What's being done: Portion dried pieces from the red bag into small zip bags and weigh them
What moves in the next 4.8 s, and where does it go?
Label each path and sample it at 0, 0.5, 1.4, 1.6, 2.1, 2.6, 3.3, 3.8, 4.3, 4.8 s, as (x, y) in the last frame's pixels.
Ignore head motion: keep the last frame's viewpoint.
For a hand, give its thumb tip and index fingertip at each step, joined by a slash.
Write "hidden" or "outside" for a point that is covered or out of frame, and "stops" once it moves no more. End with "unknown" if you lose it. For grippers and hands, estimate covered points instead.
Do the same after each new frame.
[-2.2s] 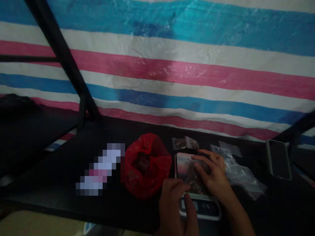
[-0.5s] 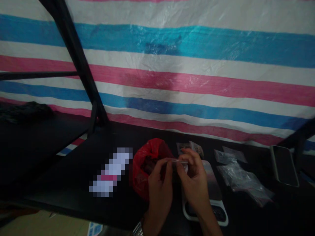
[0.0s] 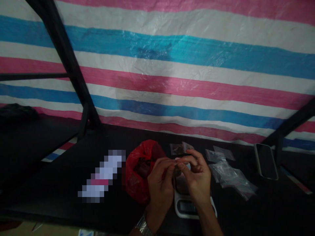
small clear zip bag of dried pieces: (177, 169) (212, 147) hidden hidden (196, 154) stops
small clear zip bag: hidden hidden (201, 164) (192, 163) (171, 155) (160, 166) (157, 163) (157, 164) (152, 185) (138, 195)
left hand: (172, 164)/(178, 166) (169, 165)/(172, 160) (191, 177)/(190, 171) (190, 171)/(186, 172) (168, 167)/(168, 169) (150, 171)/(154, 171) (145, 161)/(144, 163) (157, 177)/(152, 157) (158, 189)/(153, 168) (141, 199)/(143, 180)
right hand: (178, 161)/(185, 152) (213, 139)/(214, 140) (211, 155)/(212, 152) (201, 155)/(201, 151) (172, 166)/(170, 164) (167, 154)/(164, 146) (168, 155)/(168, 150) (160, 161)/(156, 159) (157, 174)/(150, 170) (146, 173)/(142, 166)

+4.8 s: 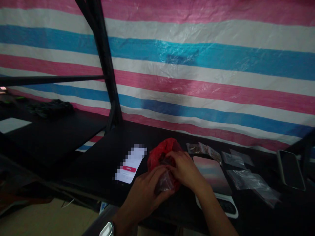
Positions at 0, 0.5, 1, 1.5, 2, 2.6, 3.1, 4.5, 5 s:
small clear zip bag: (165, 182) (166, 187) (159, 169) (152, 162) (163, 166) (160, 164) (153, 163) (147, 155) (162, 160)
small clear plastic scoop cup: (169, 160) (181, 176) (172, 162) (174, 161) (172, 161) (168, 159) (175, 160) (173, 157) (172, 152)
left hand: (168, 186)/(169, 170) (171, 193)/(169, 175) (163, 167)/(163, 160) (159, 158)/(155, 152) (166, 168)/(164, 156) (167, 166)/(163, 154) (160, 159)/(152, 157) (157, 149)/(151, 151) (162, 157)/(162, 154)
right hand: (168, 165)/(164, 159) (178, 179)/(173, 179) (175, 164)/(169, 159) (171, 165)/(165, 159) (176, 166)/(168, 157) (175, 159)/(161, 158) (180, 162)/(172, 157) (168, 162)/(162, 157) (171, 159)/(165, 150)

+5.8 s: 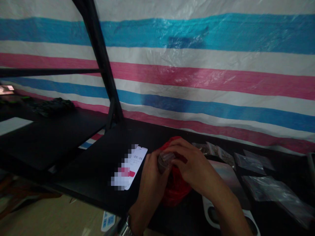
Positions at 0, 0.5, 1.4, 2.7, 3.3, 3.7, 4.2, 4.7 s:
small clear zip bag: (163, 163) (149, 165) (147, 181) (157, 176) (161, 180) (155, 175) (154, 181) (144, 177)
small clear plastic scoop cup: (168, 157) (178, 162) (173, 171) (171, 169) (167, 177) (171, 163) (171, 167) (177, 168)
left hand: (168, 161)/(164, 152) (157, 157)/(151, 159) (163, 175)/(150, 174) (161, 172)/(158, 165) (165, 180)/(163, 165) (159, 175)/(157, 159) (166, 176)/(155, 168) (157, 173)/(149, 166)
right hand: (175, 157)/(162, 155) (187, 167)/(172, 163) (179, 177)/(165, 174) (175, 176)/(162, 167) (176, 181)/(154, 174) (175, 167)/(167, 160) (176, 172)/(167, 162) (180, 174)/(169, 167)

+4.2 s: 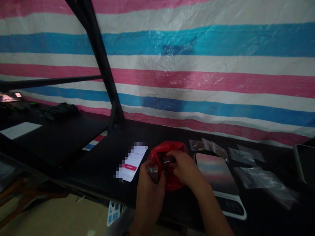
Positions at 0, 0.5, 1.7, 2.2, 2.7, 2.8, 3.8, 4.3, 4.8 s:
small clear zip bag: (153, 172) (143, 170) (151, 175) (154, 179) (163, 177) (163, 178) (161, 176) (153, 174) (216, 174)
small clear plastic scoop cup: (168, 161) (173, 162) (177, 166) (184, 160) (171, 170) (171, 172) (173, 158) stops
left hand: (163, 168)/(153, 162) (155, 166)/(148, 160) (157, 167)/(150, 161) (160, 169)/(151, 162) (170, 176)/(162, 164) (169, 176)/(163, 163) (168, 176)/(159, 160) (152, 173)/(149, 155) (218, 159)/(219, 151)
right hand: (173, 166)/(165, 158) (176, 167)/(166, 161) (180, 174)/(169, 163) (188, 163)/(180, 158) (180, 175)/(164, 169) (182, 176)/(162, 173) (176, 160)/(173, 150) (192, 162)/(187, 160) (224, 161)/(216, 160)

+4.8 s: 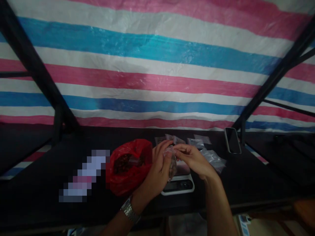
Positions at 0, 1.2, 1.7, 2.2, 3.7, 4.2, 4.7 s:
small clear zip bag: (170, 164) (176, 162) (176, 162) (176, 162) (130, 164) (127, 165) (139, 160)
right hand: (171, 151)/(168, 151) (190, 141)/(188, 144) (181, 144)/(180, 148) (178, 149)/(177, 152) (122, 154)/(121, 155) (122, 156)/(120, 157) (137, 151)/(138, 149)

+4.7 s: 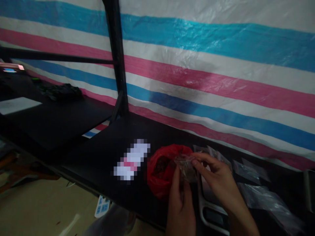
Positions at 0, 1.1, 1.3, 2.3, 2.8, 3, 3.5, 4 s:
small clear zip bag: (187, 168) (223, 182) (224, 182) (224, 182) (225, 180) (223, 182) (199, 176) (210, 176)
left hand: (184, 178)/(178, 164) (213, 179)/(211, 169) (214, 179)/(217, 172) unknown
right hand: (191, 160)/(188, 156) (236, 176)/(230, 182) (247, 174)/(240, 180) (241, 169)/(234, 170) (236, 171)/(234, 162) (232, 178)/(230, 169) (208, 170)/(208, 157) (216, 168)/(219, 156)

